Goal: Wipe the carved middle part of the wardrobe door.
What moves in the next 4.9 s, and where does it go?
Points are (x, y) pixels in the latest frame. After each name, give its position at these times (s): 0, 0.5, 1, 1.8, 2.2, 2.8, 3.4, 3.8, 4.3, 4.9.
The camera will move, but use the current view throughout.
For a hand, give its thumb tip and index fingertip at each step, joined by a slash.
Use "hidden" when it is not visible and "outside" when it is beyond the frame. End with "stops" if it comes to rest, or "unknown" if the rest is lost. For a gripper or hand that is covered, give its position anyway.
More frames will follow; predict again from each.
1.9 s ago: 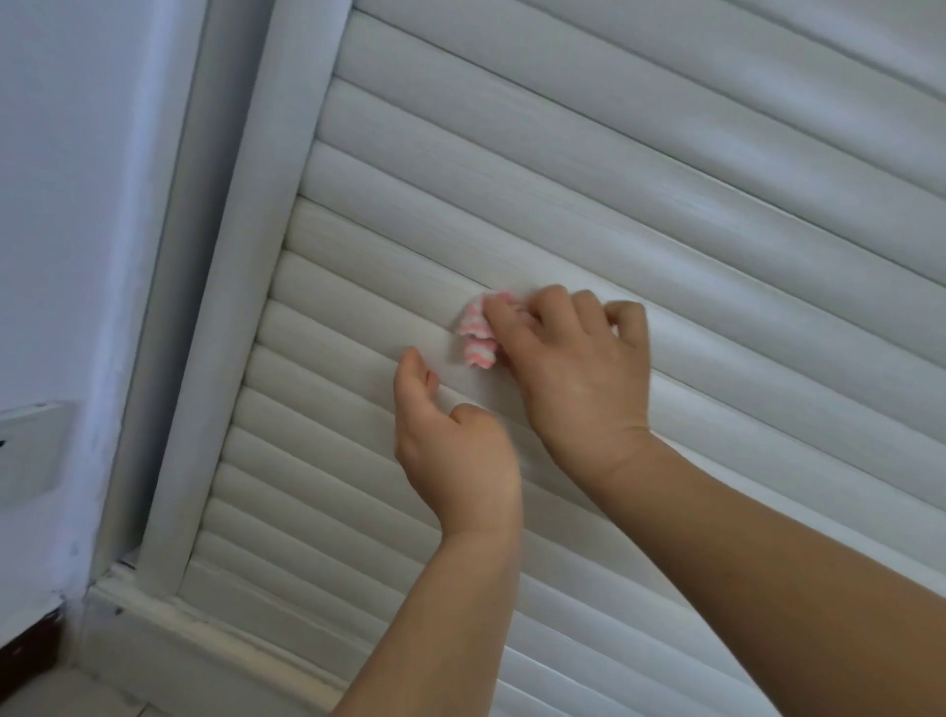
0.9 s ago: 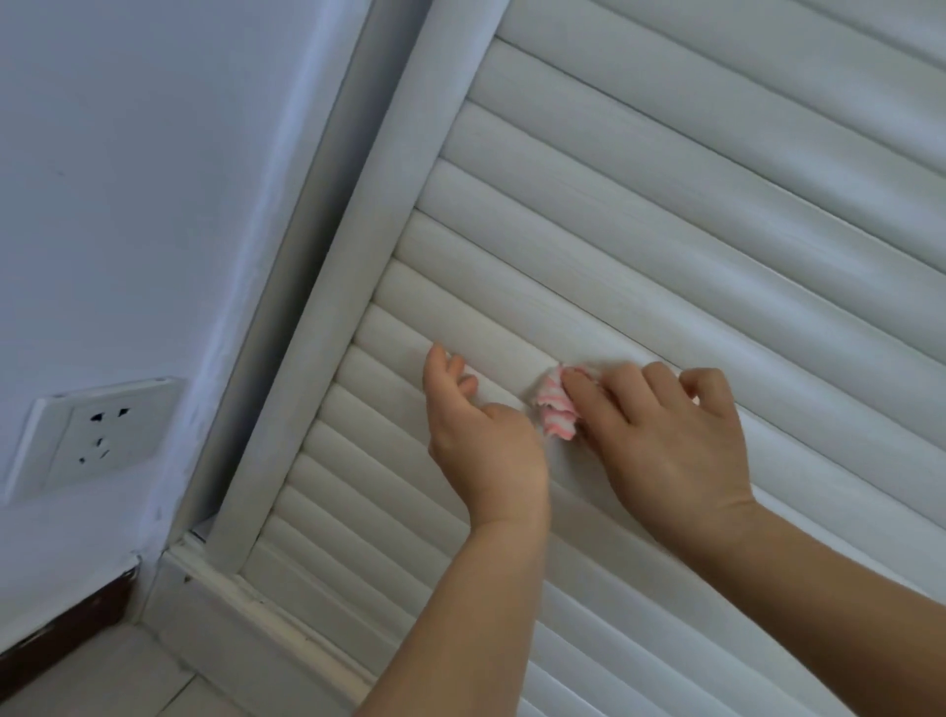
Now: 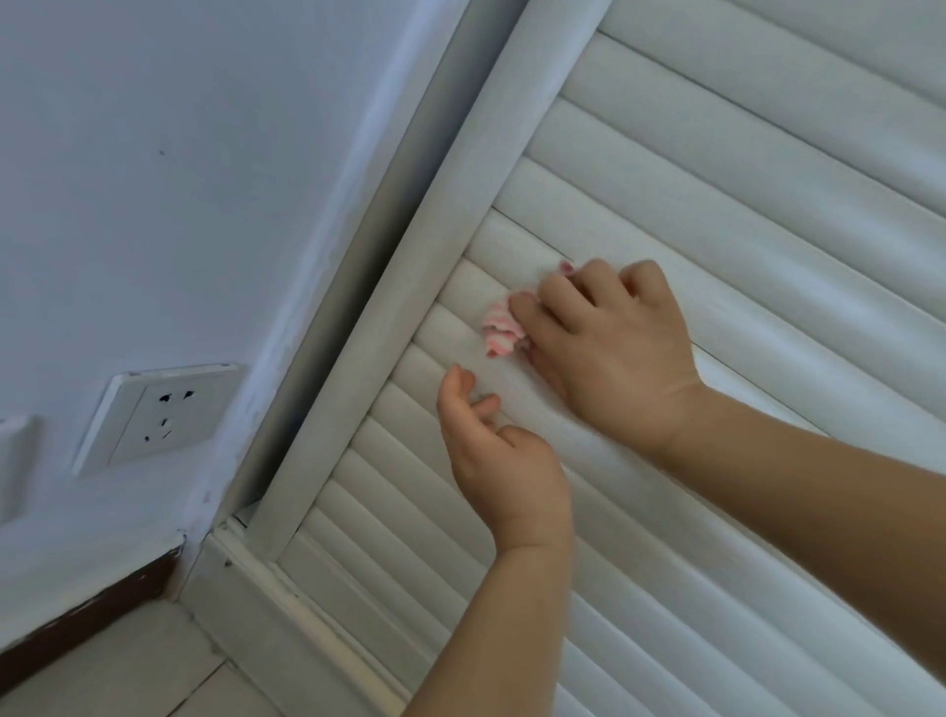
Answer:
pink and white wavy-striped cloth: (506, 328) (447, 283) (482, 304) (477, 383) (444, 462) (591, 528) (615, 622) (587, 569) (564, 556) (505, 535)
left hand: (487, 437)/(458, 367) (459, 438)/(435, 367) (457, 443)/(432, 365) (371, 417)/(387, 389) (382, 429)/(364, 398) (457, 432)/(452, 395) (479, 472)/(490, 435) (472, 481)/(474, 437) (427, 471)/(434, 426) (400, 471)/(416, 424)
right hand: (550, 317)/(546, 298) (500, 283)/(504, 286) (522, 306)/(528, 312) (517, 359)/(511, 358) (484, 425)/(472, 437) (643, 513)/(594, 485) (677, 620)/(624, 574) (624, 597)/(628, 583) (595, 550)/(595, 541) (535, 521)/(533, 520)

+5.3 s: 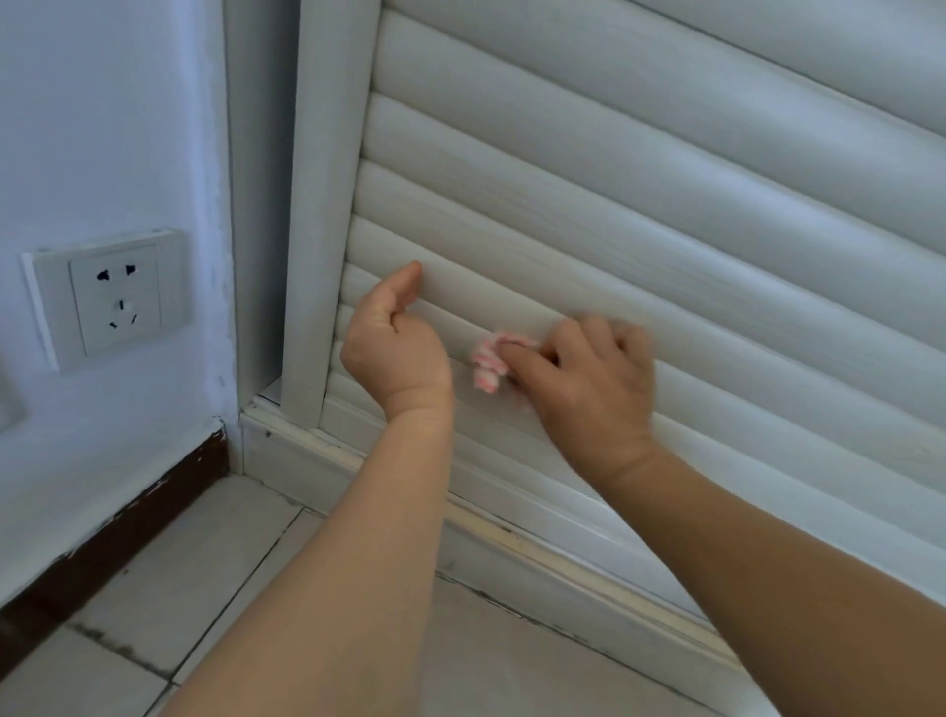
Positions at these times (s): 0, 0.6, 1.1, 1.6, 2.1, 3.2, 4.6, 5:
pink and white wavy-striped cloth: (495, 359) (612, 461) (454, 375) (670, 492) (690, 498) outside (869, 427) (894, 439)
left hand: (402, 318)/(408, 260) (412, 319)/(412, 267) (397, 325)/(407, 262) (421, 338)/(443, 273) (514, 371)/(552, 318) (723, 418)/(790, 376) (727, 411)/(794, 354) (736, 412)/(790, 351)
right hand: (525, 349)/(521, 343) (658, 449)/(640, 440) (485, 364)/(486, 367) (702, 482)/(697, 473) (733, 494)/(720, 487) outside (905, 462)/(901, 410) (932, 470)/(911, 425)

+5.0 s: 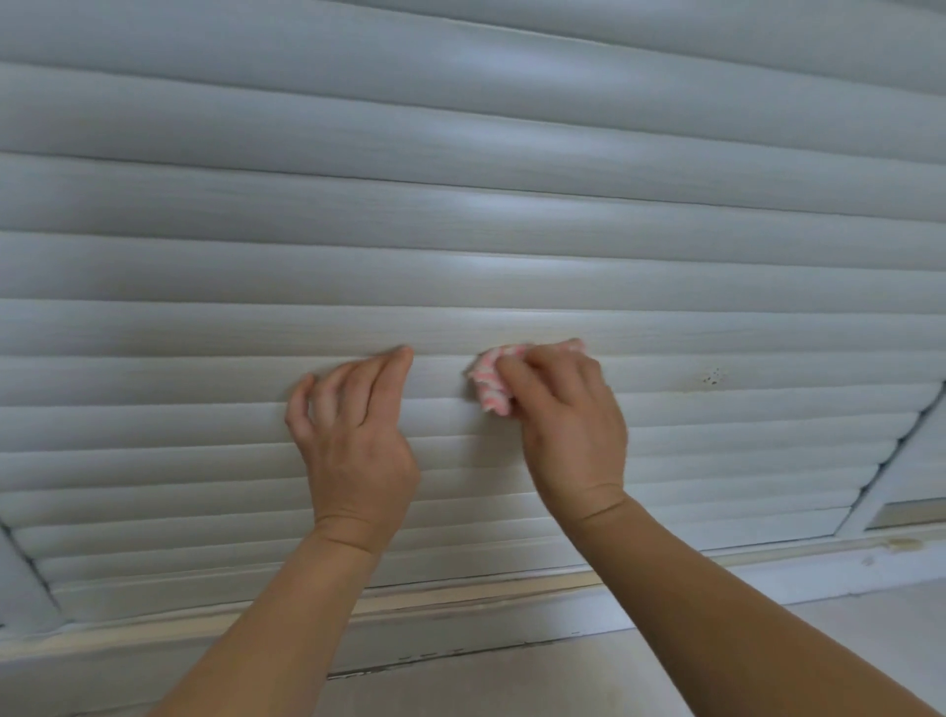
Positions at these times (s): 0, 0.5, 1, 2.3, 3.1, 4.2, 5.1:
pink and white wavy-striped cloth: (497, 375) (565, 355) (678, 333) (791, 367) (700, 406) (706, 368) (765, 428)
left hand: (373, 414)/(389, 347) (433, 424)/(436, 344) (585, 385)/(619, 327) (593, 361)/(633, 319) (591, 363)/(628, 322) (617, 372)/(647, 334) (734, 379)/(760, 350)
right hand: (523, 387)/(505, 359) (588, 365)/(568, 340) (694, 344)/(681, 315) (804, 360)/(802, 342) (708, 409)/(700, 383) (713, 377)/(720, 346) (774, 436)/(765, 427)

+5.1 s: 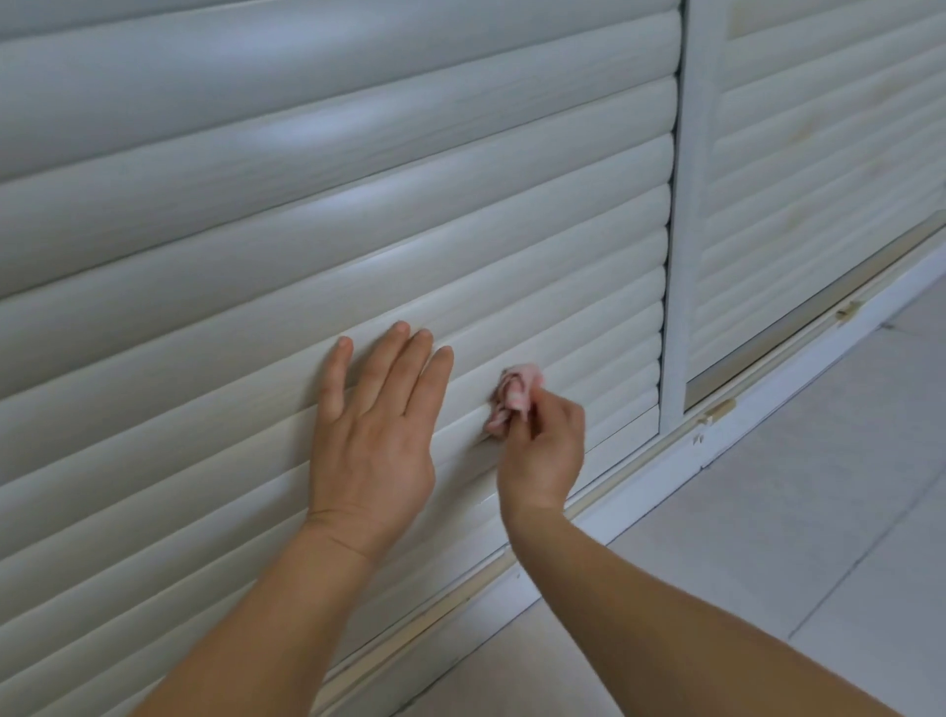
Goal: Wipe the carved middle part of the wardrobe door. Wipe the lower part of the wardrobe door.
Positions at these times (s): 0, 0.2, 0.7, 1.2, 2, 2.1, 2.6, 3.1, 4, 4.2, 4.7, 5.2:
pink and white wavy-striped cloth: (513, 396) (500, 408) (551, 373) (405, 467) outside outside hidden hidden hidden hidden hidden hidden
left hand: (394, 402)/(427, 345) (395, 401)/(426, 345) (310, 447)/(365, 387) (217, 500)/(279, 433) outside outside unknown
right hand: (525, 401)/(513, 395) (508, 408)/(509, 389) (567, 380)/(560, 361) (409, 467)/(409, 456) outside outside unknown

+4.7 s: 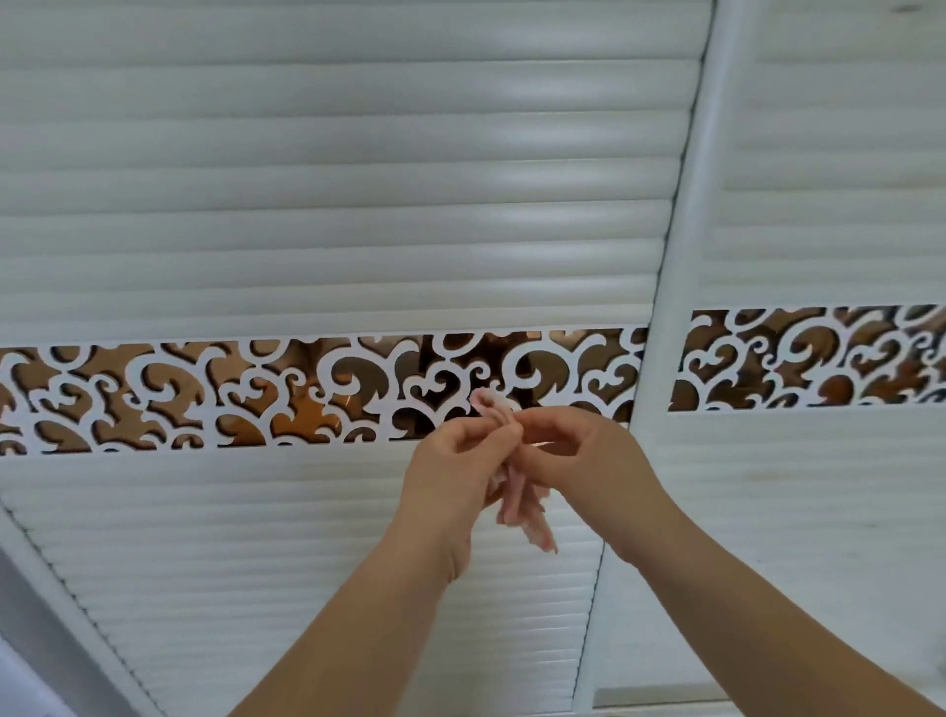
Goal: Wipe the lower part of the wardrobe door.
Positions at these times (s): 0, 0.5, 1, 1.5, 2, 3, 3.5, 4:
pink and white wavy-striped cloth: (514, 473) (761, 446) (936, 418) (881, 351) outside outside outside outside
left hand: (516, 425)/(521, 427) (681, 411)/(691, 419) (887, 420)/(885, 386) (894, 290)/(902, 300) outside outside outside outside
right hand: (504, 437)/(498, 419) (787, 388)/(782, 389) (901, 317)/(877, 322) outside outside outside outside outside

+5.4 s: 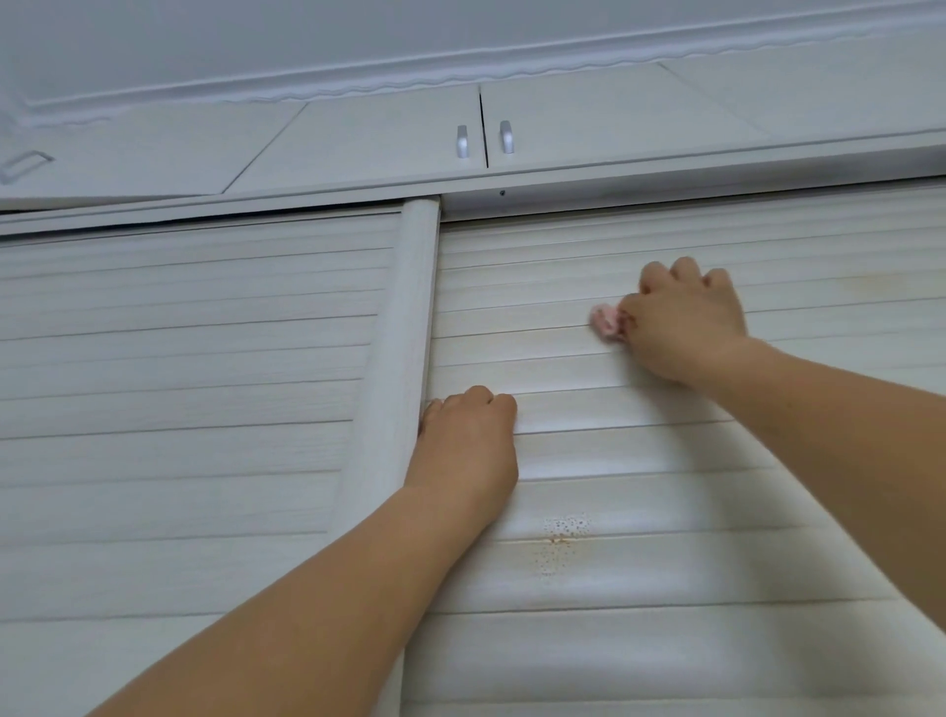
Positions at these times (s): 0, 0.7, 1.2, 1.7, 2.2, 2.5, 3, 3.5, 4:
pink and white wavy-striped cloth: (609, 321) (533, 304) (561, 314) (797, 289) (759, 293) (670, 291) (803, 273) (632, 297) (720, 286)
left hand: (479, 425)/(508, 397) (483, 432)/(508, 408) (476, 417)/(501, 394) (569, 379)/(591, 350) (655, 367)/(654, 332) (653, 363)/(658, 334) (653, 363)/(659, 330) (654, 367)/(658, 339) (650, 360)/(658, 344)
right hand: (631, 312)/(623, 307) (536, 329)/(524, 304) (543, 330)/(530, 318) (768, 299)/(745, 291) (717, 307)/(707, 292) (655, 313)/(631, 297) (784, 281)/(781, 272) (636, 288)/(626, 290) (729, 275)/(716, 278)

